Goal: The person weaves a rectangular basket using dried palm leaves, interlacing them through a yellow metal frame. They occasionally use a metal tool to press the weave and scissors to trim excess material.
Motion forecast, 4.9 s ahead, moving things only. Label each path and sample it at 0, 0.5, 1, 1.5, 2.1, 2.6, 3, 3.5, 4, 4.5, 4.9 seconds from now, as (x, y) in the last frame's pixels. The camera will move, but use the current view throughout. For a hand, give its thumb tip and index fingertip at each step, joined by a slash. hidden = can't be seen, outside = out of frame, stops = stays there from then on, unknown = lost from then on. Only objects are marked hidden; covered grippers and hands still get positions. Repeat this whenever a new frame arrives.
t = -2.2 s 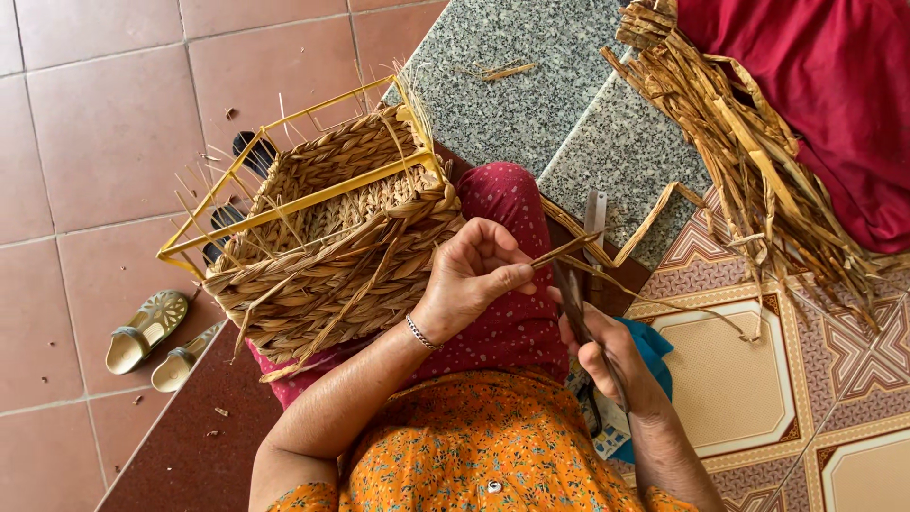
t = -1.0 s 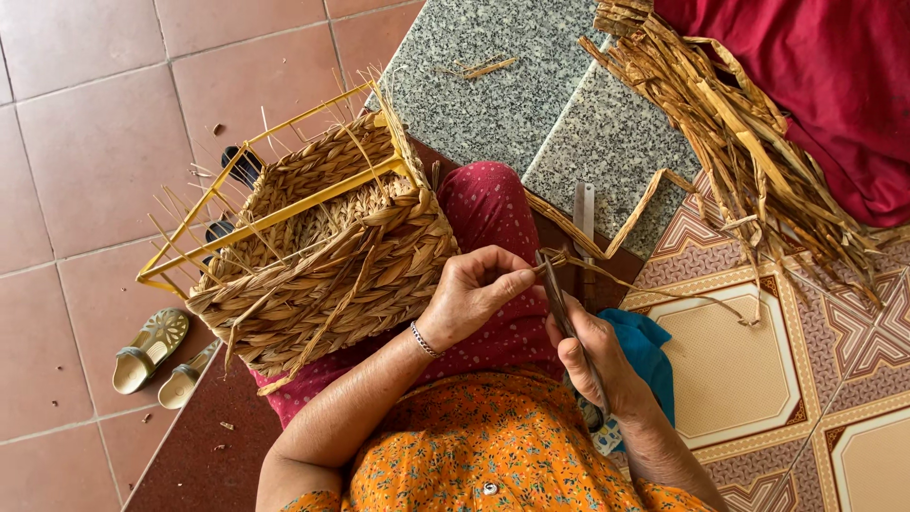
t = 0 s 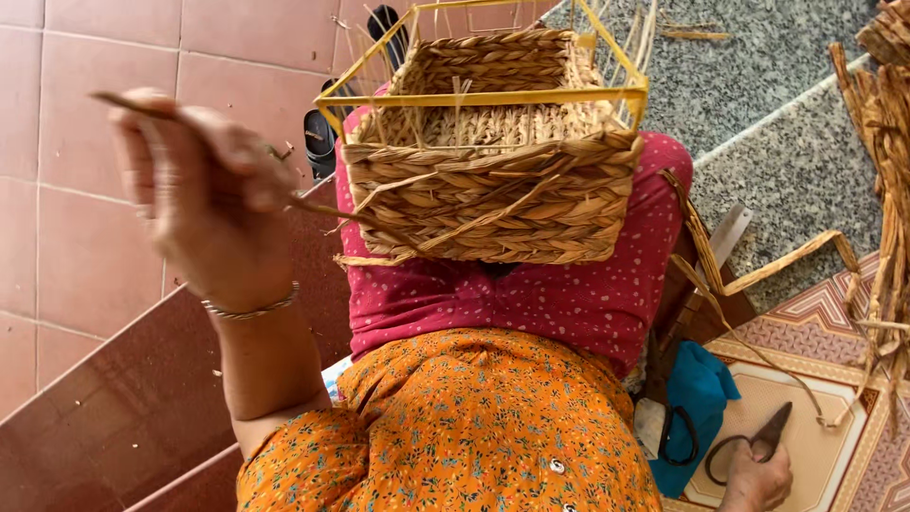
woven basket with yellow metal frame: (491, 149) (491, 149) (448, 141) (452, 138) (454, 136) (451, 141) (451, 146) (458, 146) (459, 150) (452, 145) (459, 149)
dark metal scissors: (754, 444) (785, 466) hidden hidden hidden hidden hidden hidden hidden hidden hidden
thin dried leaf strand: (291, 202) (180, 211) (371, 199) (392, 201) (376, 199) (370, 205) (386, 208) (421, 156) (378, 245) (338, 246) (353, 244)
left hand: (154, 126)/(180, 118) (330, 200)/(315, 190) (496, 183)/(486, 162) (516, 197)/(526, 165) (468, 224)/(471, 187) (462, 218)/(467, 173) (483, 266)/(498, 223) (471, 198)/(478, 150) (492, 223)/(501, 197) (470, 198)/(464, 142) (464, 206)/(469, 164)
right hand: (740, 431)/(768, 445) (754, 286)/(759, 283) (539, 169)/(542, 155) (545, 173)/(544, 166) (540, 167)/(508, 144) (523, 196)/(502, 167) (516, 173)/(515, 154) (522, 171)/(518, 149) (511, 173)/(509, 154) (502, 178)/(492, 163) (511, 181)/(499, 168)

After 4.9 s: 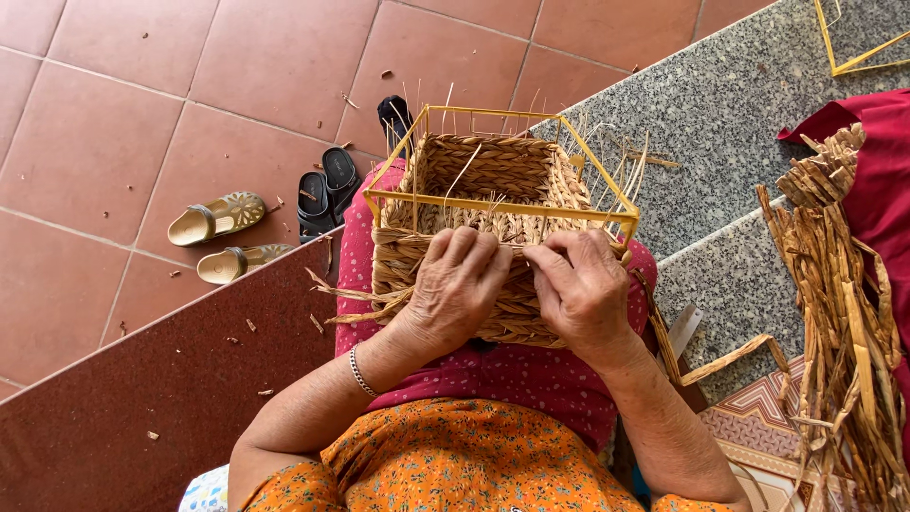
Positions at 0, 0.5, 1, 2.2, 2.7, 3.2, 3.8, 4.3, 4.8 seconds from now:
thin dried leaf strand: (391, 297) (394, 304) (394, 283) (433, 303) (498, 342) (505, 327) (510, 327) stops
left hand: (492, 274)/(504, 240) (494, 286)/(500, 269) (465, 300)/(463, 267) (349, 339)/(353, 327) (461, 321)/(463, 291) (507, 305)/(525, 271) (463, 133)/(479, 123) (526, 258)/(545, 250) (529, 263)/(547, 267)
right hand: (538, 258)/(533, 247) (529, 251)/(543, 254) (529, 238)/(526, 239) (517, 284)/(516, 270) (535, 292)/(528, 284) (540, 296)/(534, 284) (546, 296)/(539, 289) (545, 306)/(538, 291) (545, 305)/(541, 290)

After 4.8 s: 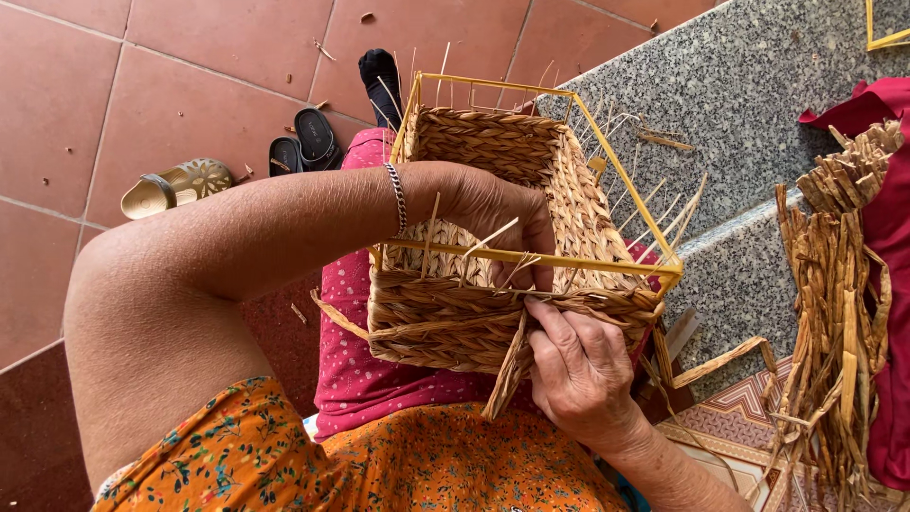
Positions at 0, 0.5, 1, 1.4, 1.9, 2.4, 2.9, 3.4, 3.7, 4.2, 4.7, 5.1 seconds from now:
thin dried leaf strand: (508, 370) (508, 373) (524, 354) (537, 322) (488, 243) (512, 268) (494, 271) (492, 268) (476, 262) hidden hidden hidden
left hand: (527, 290)/(545, 292) (513, 292)/(535, 294) (513, 291)/(529, 291) (502, 217)/(488, 208) (407, 147)/(402, 126) (479, 259)/(471, 248) (465, 258)/(463, 254) (445, 242)/(456, 237) (449, 227)/(457, 225) (442, 268)/(463, 245) (441, 266)/(445, 244) (460, 286)/(456, 266)
right hand: (544, 344)/(542, 330) (543, 344)/(538, 335) (543, 340)/(545, 332) (563, 338)/(571, 333) (550, 315)/(581, 293) (557, 309)/(565, 287) (551, 295)/(567, 288) (539, 298)/(554, 285) (507, 285)/(496, 263) (515, 277)/(499, 267) (512, 276)/(501, 261) (507, 274)/(495, 257)

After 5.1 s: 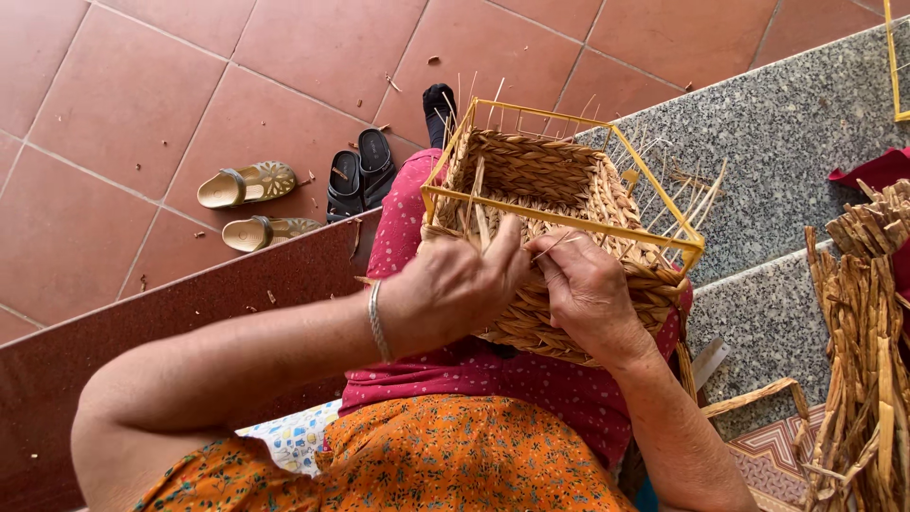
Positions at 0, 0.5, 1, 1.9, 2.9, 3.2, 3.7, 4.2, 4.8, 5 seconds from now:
left hand: (497, 262)/(496, 244) (548, 210)/(538, 197) (528, 310)/(518, 307) (470, 274)/(477, 246) (550, 246)/(559, 218) (565, 224)/(574, 189) (525, 294)/(533, 272) (461, 257)/(470, 250) (472, 275)/(483, 239) (476, 268)/(478, 250)
right hand: (541, 258)/(531, 241) (550, 265)/(546, 247) (562, 258)/(556, 235) (553, 244)/(558, 231) (571, 256)/(576, 238) (572, 256)/(577, 240) (550, 243)/(554, 235) (543, 235)/(556, 242) (534, 234)/(532, 224) (529, 263)/(526, 241)

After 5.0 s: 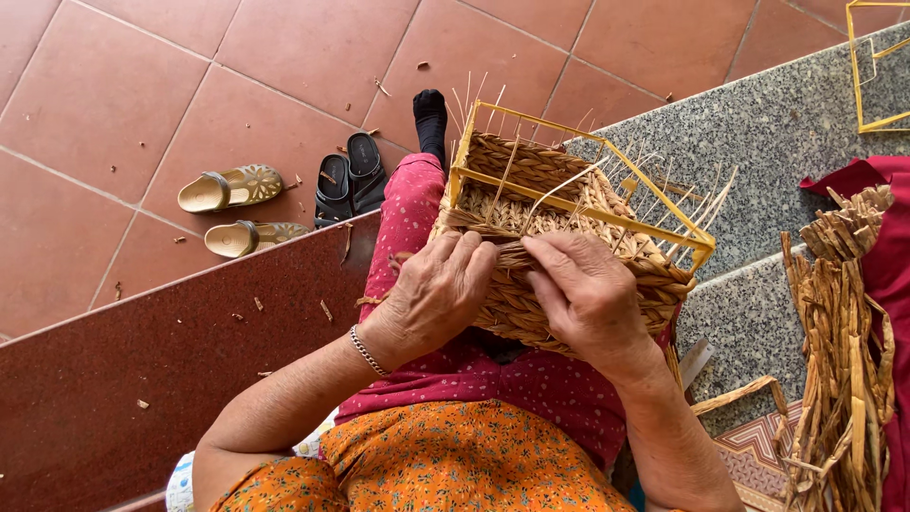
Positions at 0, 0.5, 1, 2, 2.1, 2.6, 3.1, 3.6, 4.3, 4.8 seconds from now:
woven basket with yellow metal frame: (563, 235) (563, 242) (568, 243) (560, 242) (569, 247) (577, 249) (579, 248) (580, 263) (473, 267) (521, 260)
left hand: (480, 272)/(483, 255) (503, 284)/(518, 231) (520, 216)/(525, 209) (471, 236)/(447, 229) (468, 236)/(445, 230) (465, 240)/(450, 242) (466, 242)/(450, 243) (440, 244)/(428, 246) (350, 255)/(339, 262) (398, 255)/(388, 261)
right hand: (533, 267)/(531, 245) (540, 253)/(546, 241) (546, 250)/(550, 236) (643, 279)/(655, 278) (703, 290)/(723, 290) (680, 286)/(711, 267) (558, 269)/(577, 263) (620, 287)/(637, 289) (742, 303)/(760, 284) (748, 303)/(771, 282)

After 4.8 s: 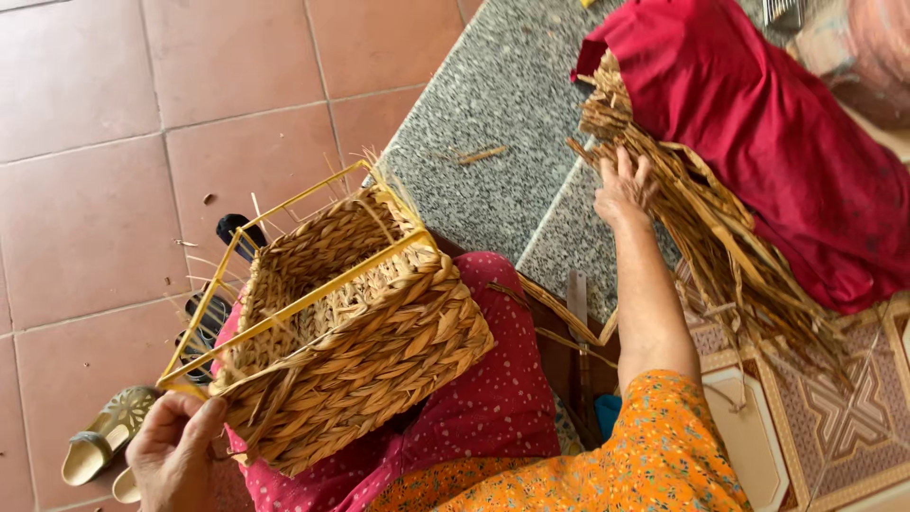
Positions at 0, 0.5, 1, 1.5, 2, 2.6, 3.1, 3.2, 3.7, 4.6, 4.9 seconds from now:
woven basket with yellow metal frame: (341, 320) (271, 320) (239, 344) (215, 369) (251, 346) (234, 352) (239, 347) (235, 352) (238, 363) (232, 358) (235, 355)
long thick dried leaf strand: hidden (562, 273) outside outside (144, 441) (176, 421) (160, 427) (161, 433) (167, 460) (208, 432) (216, 422)
left hand: (213, 406)/(206, 417) (251, 435)/(223, 433) outside (188, 423)/(162, 415) (264, 380)/(250, 371) (228, 446)/(204, 422) (157, 459)/(132, 459) (131, 458)/(102, 454) (215, 361)/(172, 347) (178, 448)/(107, 445) (209, 424)/(194, 427)
right hand: (601, 191)/(606, 161) (504, 283)/(510, 284) (267, 379)/(255, 365) (261, 370)/(247, 372) (276, 373)/(258, 377) (272, 352)/(226, 364) (263, 365)/(220, 368) (260, 381)/(221, 370) (255, 374)/(236, 369) (234, 386)/(220, 380) (230, 361)/(248, 366)

